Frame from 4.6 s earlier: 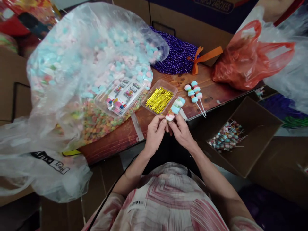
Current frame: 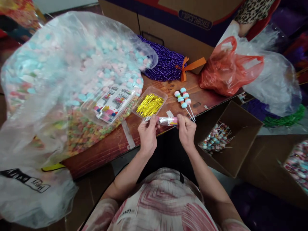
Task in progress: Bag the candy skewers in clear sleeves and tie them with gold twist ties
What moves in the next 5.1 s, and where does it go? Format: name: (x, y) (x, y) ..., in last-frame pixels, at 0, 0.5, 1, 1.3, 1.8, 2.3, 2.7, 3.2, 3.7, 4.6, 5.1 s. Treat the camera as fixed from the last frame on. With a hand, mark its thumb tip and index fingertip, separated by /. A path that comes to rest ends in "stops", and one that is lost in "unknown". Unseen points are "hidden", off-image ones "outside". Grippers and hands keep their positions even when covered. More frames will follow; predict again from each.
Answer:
pastel marshmallow skewer: (181, 100) (181, 100) (173, 116) (168, 122) (161, 119) (151, 115) (134, 118) (122, 112) (127, 105) (152, 105) (159, 110)
clear printed sleeve: (163, 121) (152, 113) (146, 110) (146, 113) (155, 115) (152, 116) (135, 119) (122, 112) (126, 105) (151, 105) (159, 110)
gold twist tie: hidden hidden hidden hidden hidden hidden hidden hidden hidden (147, 117) (154, 125)
left hand: (156, 111)/(155, 118) (145, 103)/(145, 110) (138, 99)/(140, 108) (143, 103)/(143, 110) (154, 110)/(154, 112) (156, 116)/(156, 116) (146, 125)/(147, 121) (128, 119)/(132, 120) (130, 113)/(132, 118) (148, 118)/(146, 119) (157, 121)/(152, 125)
right hand: (179, 114)/(177, 126) (186, 109)/(185, 111) (185, 125)/(183, 127) (182, 128)/(180, 130) (172, 128)/(169, 130) (164, 130)/(164, 136) (150, 124)/(153, 135) (148, 104)/(148, 108) (151, 100)/(151, 101) (145, 116)/(152, 121) (153, 123)/(159, 125)

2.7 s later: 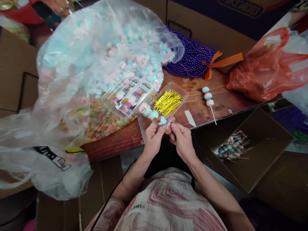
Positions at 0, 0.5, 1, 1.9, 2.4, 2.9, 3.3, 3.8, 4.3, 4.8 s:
pastel marshmallow skewer: (154, 116) (142, 107) (148, 100) (173, 104) (181, 110) (186, 111) (183, 107) (195, 111) (201, 115) hidden
clear printed sleeve: (154, 116) (143, 108) (148, 101) (173, 104) (181, 110) (186, 111) (183, 107) (194, 110) (201, 115) hidden
gold twist tie: hidden hidden hidden (166, 116) (173, 125) (178, 123) (178, 122) (190, 128) (203, 139) hidden
left hand: (168, 124)/(167, 119) (149, 116)/(151, 117) (152, 110)/(151, 115) (168, 117)/(165, 118) (177, 121)/(171, 125) (182, 122)/(178, 123) (184, 120)/(177, 123) (185, 115)/(188, 125) (211, 131)/(209, 141) (133, 97)/(135, 94)
right hand: (170, 124)/(171, 135) (166, 102)/(165, 106) (170, 97)/(170, 99) (165, 114)/(171, 120) (174, 123)/(179, 126) unknown

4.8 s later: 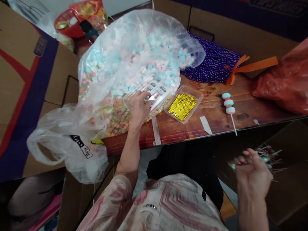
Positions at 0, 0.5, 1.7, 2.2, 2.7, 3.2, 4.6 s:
pastel marshmallow skewer: (229, 103) (229, 103) (229, 103) (229, 103) (229, 103) (229, 103) (207, 125)
clear printed sleeve: (151, 98) (162, 87) (197, 126) (199, 126) (198, 124) (197, 122) (181, 113)
left hand: (149, 100)/(151, 97) (159, 94)/(160, 99) (204, 125)/(197, 126) (202, 123)/(195, 123) (197, 115)/(191, 119) (196, 114)/(191, 117) (173, 100)/(172, 108)
right hand: (250, 149)/(249, 151) (196, 133)/(195, 130) (212, 128)/(207, 138) (214, 127)/(212, 138) (214, 123)/(212, 135) (217, 120)/(213, 133) (224, 139)/(221, 140)

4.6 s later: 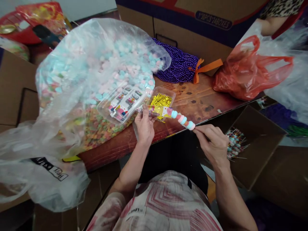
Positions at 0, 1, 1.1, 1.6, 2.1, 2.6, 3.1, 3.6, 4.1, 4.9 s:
pastel marshmallow skewer: (181, 119) (166, 116) (165, 115) (160, 111) (138, 119) (135, 111) (142, 105) (161, 108) (165, 113) (167, 111)
clear printed sleeve: (156, 112) (165, 115) (164, 114) (161, 112) (140, 119) (136, 111) (143, 105) (162, 107) (166, 113) (167, 111)
gold twist tie: hidden hidden hidden hidden hidden hidden (150, 115) (156, 119) (160, 128) (165, 124)
left hand: (146, 101)/(149, 108) (170, 115)/(170, 116) (170, 114)/(170, 116) (171, 118)/(172, 120) (149, 127)/(148, 124) (139, 118)/(139, 122) (143, 113)/(143, 116) (156, 119)/(155, 122) (163, 123)/(159, 128) (168, 123)/(164, 126)
right hand: (195, 128)/(192, 130) (175, 127)/(172, 131) (175, 127)/(172, 130) (168, 130)/(169, 135) (149, 132)/(153, 142) (156, 108)/(155, 110) (152, 111)/(154, 115) (157, 120)/(160, 124) (159, 127)/(166, 129) (169, 127)/(164, 126)

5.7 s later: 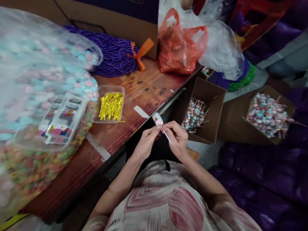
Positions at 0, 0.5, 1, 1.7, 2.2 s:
clear tray of printed sleeves: (54, 122) (54, 122) (54, 122) (84, 113) (144, 111)
clear tray of gold twist ties: (109, 105) (109, 105) (109, 105) (127, 98) (143, 107)
left hand: (161, 125)/(164, 132) (177, 128)/(175, 126) (36, 135)/(25, 133) (80, 134)/(70, 133) (138, 127)/(133, 120)
right hand: (165, 126)/(162, 131) (189, 122)/(184, 127) (129, 108)/(130, 102) (142, 102)/(142, 89) (163, 106)/(163, 103)

